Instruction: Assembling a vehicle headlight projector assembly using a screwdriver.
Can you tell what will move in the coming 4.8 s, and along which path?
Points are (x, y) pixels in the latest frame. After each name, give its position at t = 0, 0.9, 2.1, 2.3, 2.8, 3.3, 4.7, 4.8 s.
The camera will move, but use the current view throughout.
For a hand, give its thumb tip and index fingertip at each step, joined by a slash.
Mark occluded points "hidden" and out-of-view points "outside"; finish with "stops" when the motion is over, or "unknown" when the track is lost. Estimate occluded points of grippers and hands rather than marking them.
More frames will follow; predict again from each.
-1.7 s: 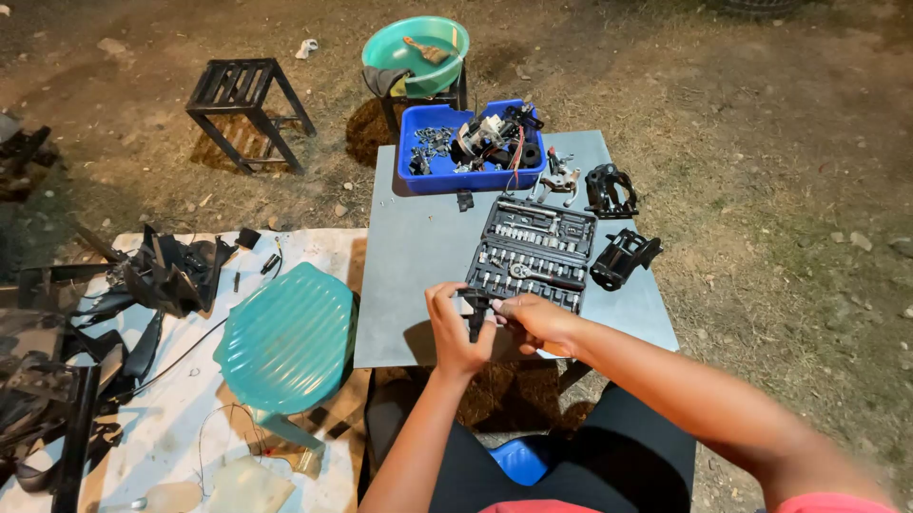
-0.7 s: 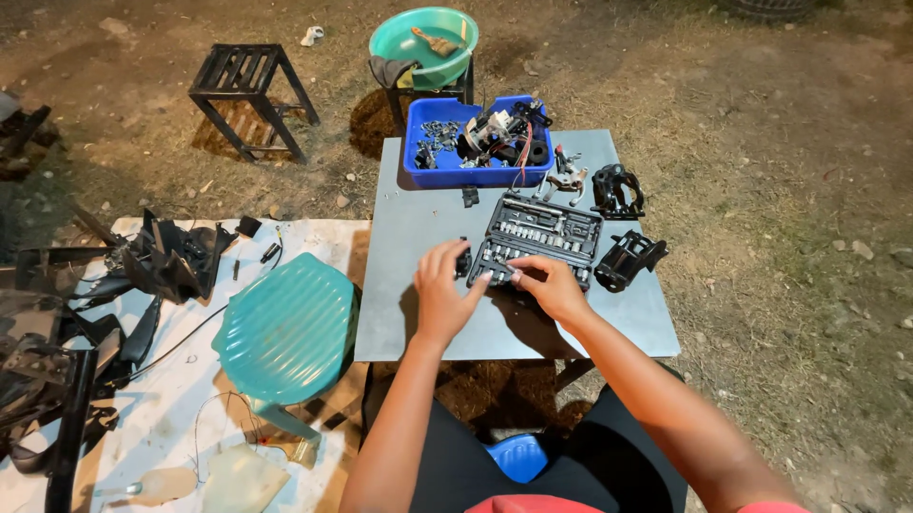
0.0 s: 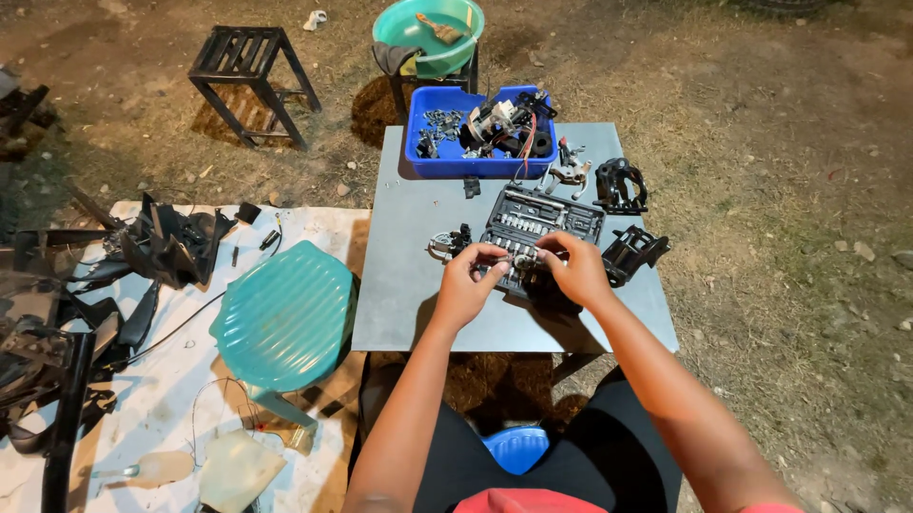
metal bar driver handle: (532, 209) (528, 209) (564, 273) (560, 269) (555, 274) (551, 273) (567, 258) (564, 268)
small metal socket bit: (509, 261) (480, 267) (550, 282) (548, 282) (543, 276) (541, 273) hidden hidden
left hand: (506, 267)/(504, 257) (483, 273)/(481, 265) (547, 288)/(542, 278) (548, 290)/(539, 277) (542, 284)/(536, 275) (538, 281)/(534, 276) (520, 277)/(507, 271) (495, 254)/(467, 242)
right hand: (540, 253)/(539, 243) (525, 214)/(532, 213) (575, 258)/(563, 269) (568, 262)/(557, 262) (559, 276)/(558, 268) (550, 280)/(552, 275) (562, 262)/(549, 267) (562, 269)/(555, 264)

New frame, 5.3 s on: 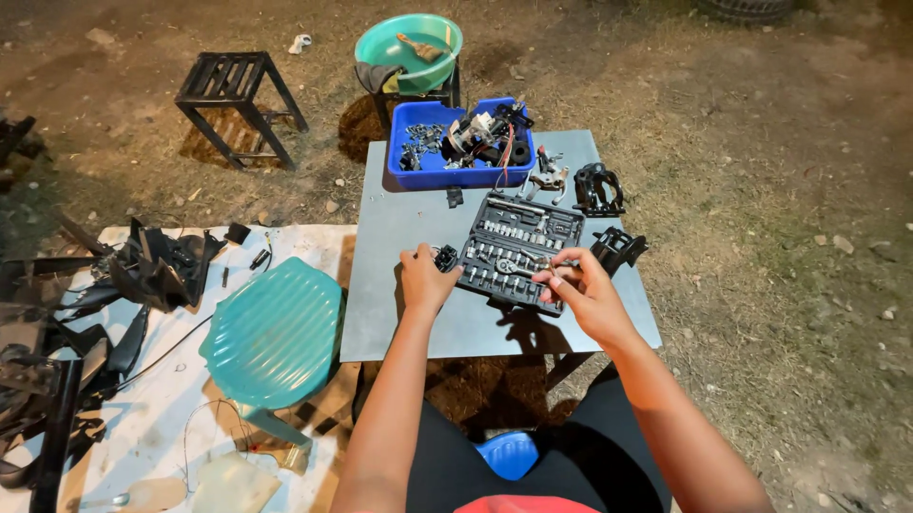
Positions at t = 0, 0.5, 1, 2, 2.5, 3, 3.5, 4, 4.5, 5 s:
black and silver projector part: (444, 258) (440, 291) (499, 307) (508, 310) (513, 309) (511, 310) (512, 310) (517, 313) (523, 317) (523, 320)
metal bar driver handle: (559, 271) (563, 273) (542, 308) (547, 340) (549, 341) (546, 341) (550, 353) (552, 342) stops
small metal socket bit: hidden hidden (528, 309) (540, 326) (539, 333) (536, 332) (539, 336) (543, 329) stops
left hand: (459, 269)/(433, 254) (449, 298)/(437, 285) (483, 331)/(490, 281) (506, 322)/(496, 290) (532, 338)/(506, 279) (530, 340)/(502, 281) (530, 344)/(506, 286) (538, 348)/(508, 290) (542, 355)/(507, 293) (542, 357)/(505, 296)
right hand: (553, 278)/(554, 264) (568, 270)/(554, 275) (556, 296)/(544, 307) (549, 351)/(545, 353) (552, 346)/(548, 347) (548, 344)/(543, 346) (547, 352)/(547, 332) (547, 348)/(554, 348) (553, 343)/(556, 347) (561, 335)/(554, 348)

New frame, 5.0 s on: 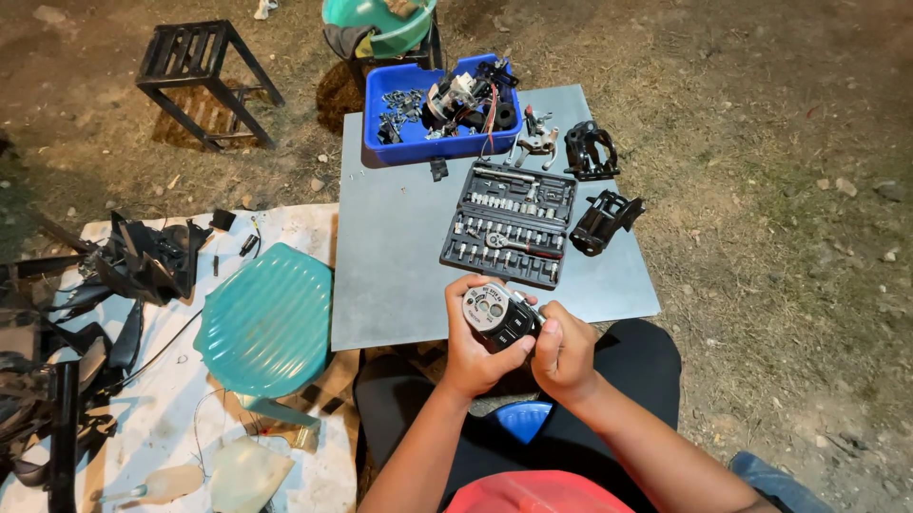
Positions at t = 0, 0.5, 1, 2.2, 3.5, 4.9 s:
black and silver projector part: (498, 316) (497, 318) (502, 326) (494, 312) (496, 312) (503, 291)
metal bar driver handle: (539, 319) (540, 313) (548, 321) (536, 317) (539, 318) (545, 294)
small metal socket bit: (529, 309) (528, 307) (536, 317) hidden hidden (535, 289)
left hand: (529, 343)/(488, 281) (528, 342)/(481, 284) (538, 351)/(486, 300) (525, 341)/(481, 277) (525, 341)/(478, 276) (528, 309)/(489, 257)
right hand: (549, 318)/(543, 331) (561, 305)/(541, 318) (558, 309)/(560, 338) (542, 317)/(552, 319) (541, 321)/(551, 324) (557, 296)/(554, 319)

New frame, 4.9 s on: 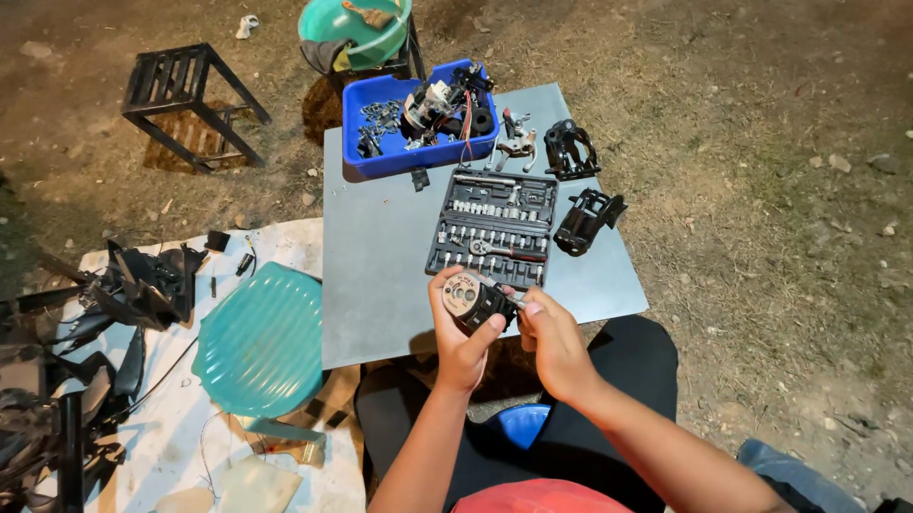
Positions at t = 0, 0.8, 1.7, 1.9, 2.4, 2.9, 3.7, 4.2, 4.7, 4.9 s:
black and silver projector part: (476, 302) (476, 312) (470, 308) (471, 309) (470, 311) (475, 320) (475, 334) (477, 333) (480, 327) (483, 324)
metal bar driver handle: (521, 302) (519, 306) (511, 304) (513, 306) (511, 309) (499, 313) (506, 340) (510, 338) (533, 368) (539, 368)
small metal socket bit: (511, 298) hidden hidden hidden hidden hidden (493, 339) (497, 338) (504, 334) hidden
left hand: (501, 319)/(462, 269) (510, 332)/(455, 281) (499, 328)/(454, 274) (502, 329)/(454, 276) (499, 336)/(452, 281) (466, 312)/(464, 293) (490, 343)/(477, 327) (495, 343)/(482, 329) (498, 339)/(490, 325) (500, 335)/(496, 327)
right hand: (533, 303)/(531, 327) (530, 303)/(522, 328) (517, 322)/(532, 311) (512, 310)/(520, 315) (519, 303)/(522, 331) (502, 317)/(511, 319) (514, 333)/(533, 359) (517, 324)/(523, 354) (523, 321)/(518, 350) (520, 327)/(520, 347)

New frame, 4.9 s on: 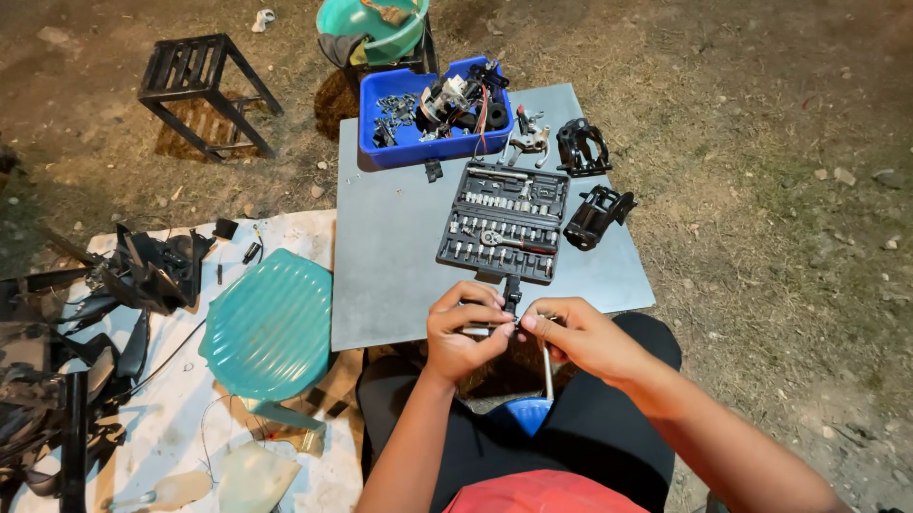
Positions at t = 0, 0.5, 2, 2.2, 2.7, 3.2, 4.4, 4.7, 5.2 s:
metal bar driver handle: (546, 362) (549, 358) (544, 349) (552, 342) (549, 337) (550, 331) (537, 294) (548, 300) (556, 302)
small metal socket bit: hidden hidden (517, 319) (517, 321) (510, 315) (518, 317) (520, 298) (523, 302) (521, 314)
left hand: (509, 327)/(506, 319) (517, 327)/(513, 314) (505, 318)/(501, 309) (506, 321)/(502, 310) (509, 328)/(499, 307) (519, 328)/(502, 312) (525, 311)/(494, 289) (524, 313)/(495, 297) (522, 328)/(498, 309)
right hand: (529, 321)/(528, 340) (530, 317)/(544, 319) (540, 324)/(527, 304) (541, 331)/(529, 311) (534, 329)/(522, 308) (533, 325)/(526, 309) (529, 305)/(530, 295) (535, 310)/(532, 301) (536, 317)/(536, 315)

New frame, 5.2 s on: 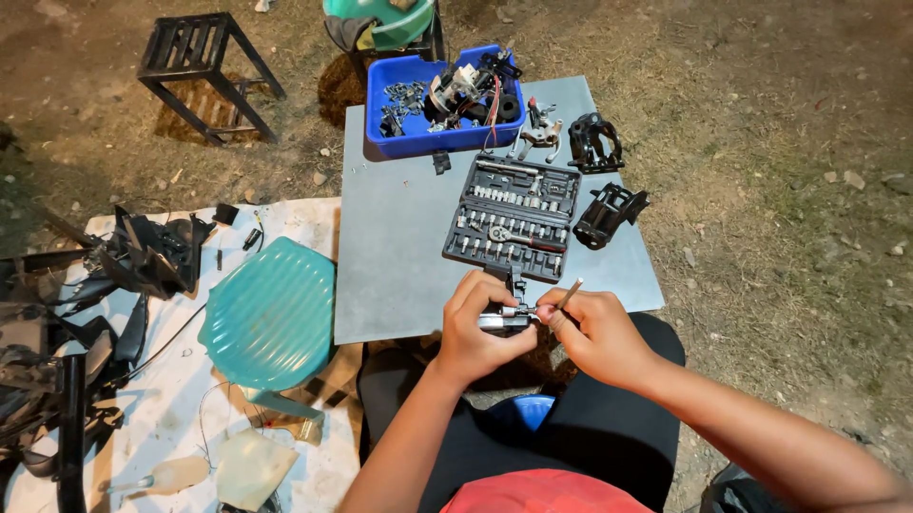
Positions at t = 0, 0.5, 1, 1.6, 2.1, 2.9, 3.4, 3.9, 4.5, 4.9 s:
metal bar driver handle: (565, 298) (562, 276) (562, 266) (559, 273) (547, 315) (543, 314) (553, 317) (545, 317) (537, 314) (540, 309)
left hand: (530, 323)/(507, 303) (531, 322)/(517, 305) (548, 330)/(536, 299) (539, 319)/(532, 302) (539, 324)/(531, 308) (536, 331)/(528, 301) (540, 334)/(530, 306) (512, 306)/(524, 310) (505, 299)/(517, 312) (518, 313)/(517, 305)
right hand: (544, 312)/(543, 310) (547, 304)/(557, 331) (554, 294)/(554, 307) (552, 294)/(542, 304) (554, 323)/(551, 303) (550, 316)/(549, 309) (551, 319)/(555, 324) (544, 323)/(553, 322) (543, 320)/(548, 315) (546, 317)/(550, 310)

